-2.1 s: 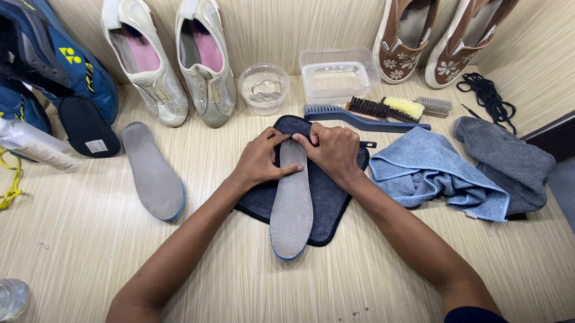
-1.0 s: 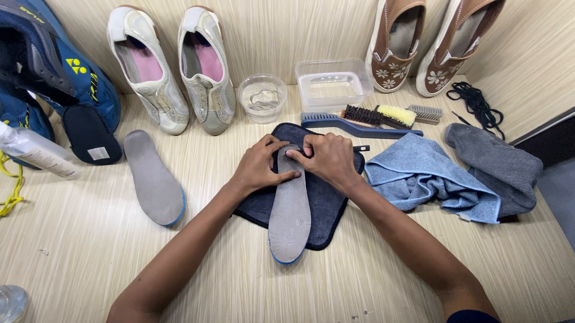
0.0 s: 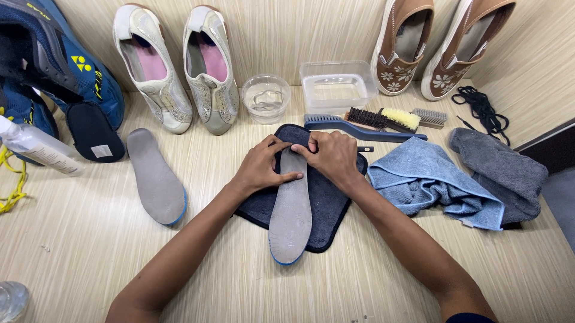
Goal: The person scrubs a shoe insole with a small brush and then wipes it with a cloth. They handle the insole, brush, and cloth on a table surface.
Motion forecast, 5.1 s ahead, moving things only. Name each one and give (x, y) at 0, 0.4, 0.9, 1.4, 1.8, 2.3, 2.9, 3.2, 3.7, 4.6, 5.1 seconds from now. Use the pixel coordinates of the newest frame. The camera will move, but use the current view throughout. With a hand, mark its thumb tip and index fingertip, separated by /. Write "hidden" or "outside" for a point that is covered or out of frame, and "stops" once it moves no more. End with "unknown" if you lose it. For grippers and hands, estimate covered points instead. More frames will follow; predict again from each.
small black brush: (332, 148) (330, 150) (324, 152) (326, 146) (334, 141) (324, 152) (332, 143) (335, 140) (324, 153) (322, 155) (332, 145)
right hand: (294, 147)/(316, 153) (294, 148)/(316, 153) (285, 156)/(306, 157) (288, 149)/(310, 151) (296, 139)/(316, 148) (287, 159)/(308, 159) (293, 144)/(313, 149) (298, 139)/(319, 145) (285, 157)/(305, 158) (285, 160)/(307, 159) (295, 142)/(317, 148)

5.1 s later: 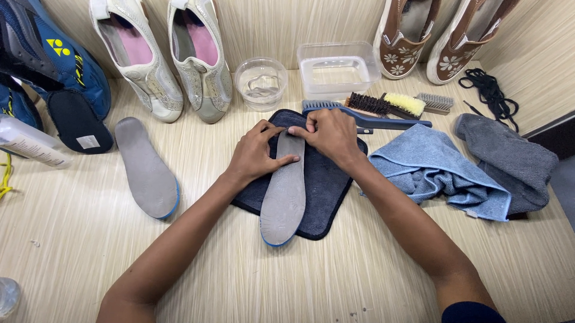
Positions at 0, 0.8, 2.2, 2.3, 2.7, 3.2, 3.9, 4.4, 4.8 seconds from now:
gray insole with blue edge: (285, 188) (285, 188) (284, 188) (284, 187) (282, 182) (271, 178) (271, 182) stops
left hand: (294, 158)/(284, 129) (294, 157)/(284, 130) (295, 159)/(283, 131) (295, 159)/(282, 137) (286, 148)/(286, 131) (280, 134)/(289, 122) (281, 141)/(292, 128) stops
right hand: (292, 129)/(315, 135) (292, 125)/(314, 134) (297, 155)/(320, 150) (298, 140)/(322, 142) (299, 131)/(324, 135) (299, 126)/(324, 132) (298, 134)/(321, 134) (297, 130)/(319, 133) (296, 127)/(320, 134)

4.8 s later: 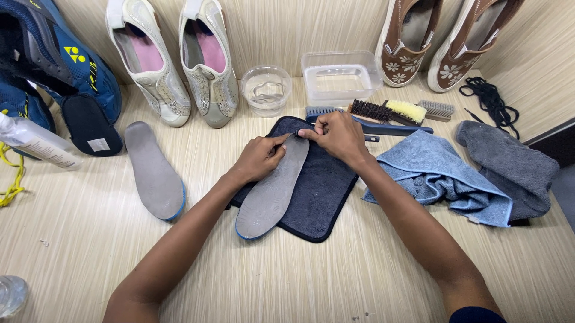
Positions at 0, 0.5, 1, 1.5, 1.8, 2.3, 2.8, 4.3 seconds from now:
small black brush: (338, 136) (329, 143) (327, 140) (337, 136) (326, 146) (334, 139) (327, 145) (338, 136)
right hand: (300, 132)/(323, 139) (292, 148)/(315, 149) (291, 143)/(313, 145) (302, 128)/(324, 137) (290, 143)/(315, 148) (298, 131)/(324, 139) (289, 145)/(311, 148) (303, 133)/(304, 131)

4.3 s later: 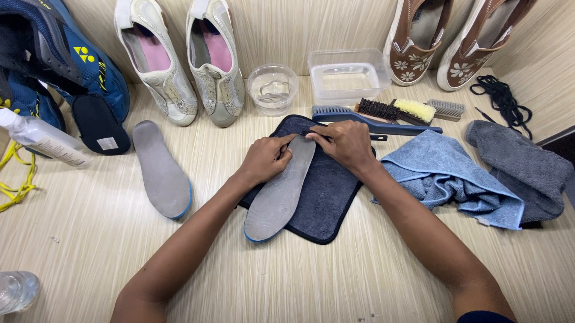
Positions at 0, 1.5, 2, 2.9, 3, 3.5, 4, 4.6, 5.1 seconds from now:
gray insole with blue edge: (282, 188) (282, 187) (281, 187) (286, 176) (288, 173) (267, 152) (269, 151) stops
small black brush: (346, 136) (332, 121) (326, 126) (337, 126) (338, 124) (345, 118) (349, 117) (382, 81) (380, 77)
left hand: (288, 151)/(295, 136) (283, 149)/(294, 135) (283, 150)/(295, 135) (289, 141)/(294, 123) (297, 154)/(295, 122) (282, 134)/(286, 117) (296, 153)/(285, 125) (302, 157)/(301, 123) (302, 156)/(300, 124)
right hand: (310, 132)/(311, 130) (318, 131)/(302, 128) (309, 138)/(302, 140) (313, 121)/(311, 120) (312, 120)/(311, 120) (322, 111)/(318, 110) (320, 113)/(320, 115) (365, 77)/(364, 75) (381, 78)/(375, 72)

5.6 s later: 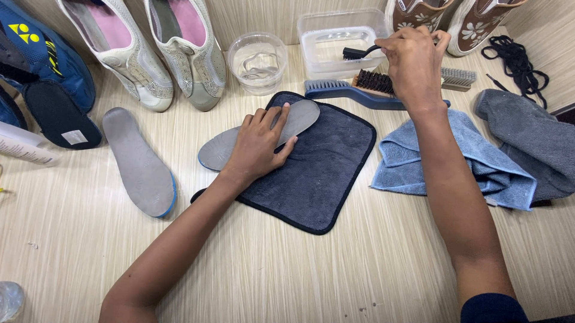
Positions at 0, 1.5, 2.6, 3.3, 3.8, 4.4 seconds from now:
gray insole with blue edge: (261, 135) (267, 163) (276, 164) stops
small black brush: (382, 48) (326, 112) (338, 107) (322, 121) (327, 94) (327, 95)
left hand: (297, 138)/(288, 105) (282, 136)/(277, 118) (286, 137)/(279, 119) (286, 137)/(279, 119) (292, 145)/(283, 114) (291, 149)/(288, 118)
right hand: (387, 45)/(377, 44) (301, 109)/(310, 113) (313, 101)/(314, 103) (296, 119)/(298, 121) (302, 105)/(302, 106) (304, 109)/(304, 109)

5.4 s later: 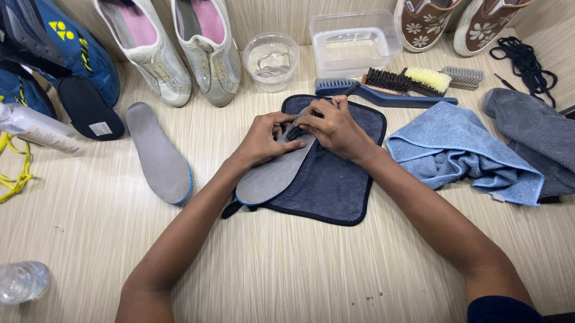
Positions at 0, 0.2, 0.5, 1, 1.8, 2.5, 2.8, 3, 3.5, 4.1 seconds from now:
gray insole with blue edge: (280, 160) (283, 156) (285, 157) (284, 156) (287, 151) (304, 137) (306, 131) (308, 131) (311, 131) (318, 143)
small black brush: (323, 109) (337, 93) (339, 94) (342, 99) (355, 96) (344, 93) (345, 91) (346, 90) (330, 103) (326, 120)
left hand: (302, 144)/(301, 115) (303, 144)/(300, 115) (305, 144)/(301, 116) (303, 143)/(299, 115) (287, 125)/(286, 95) (291, 130)/(262, 88) (299, 128)/(259, 83) (276, 104)/(258, 91) (281, 117)/(271, 90) (301, 133)/(276, 110)
right hand: (301, 124)/(299, 126) (312, 106)/(312, 109) (317, 104)/(317, 105) (316, 106)/(315, 108) (334, 85)/(331, 82) (323, 91)/(320, 82) (326, 87)/(322, 77) (328, 87)/(325, 76) (309, 104)/(308, 101) (308, 119)/(304, 120)

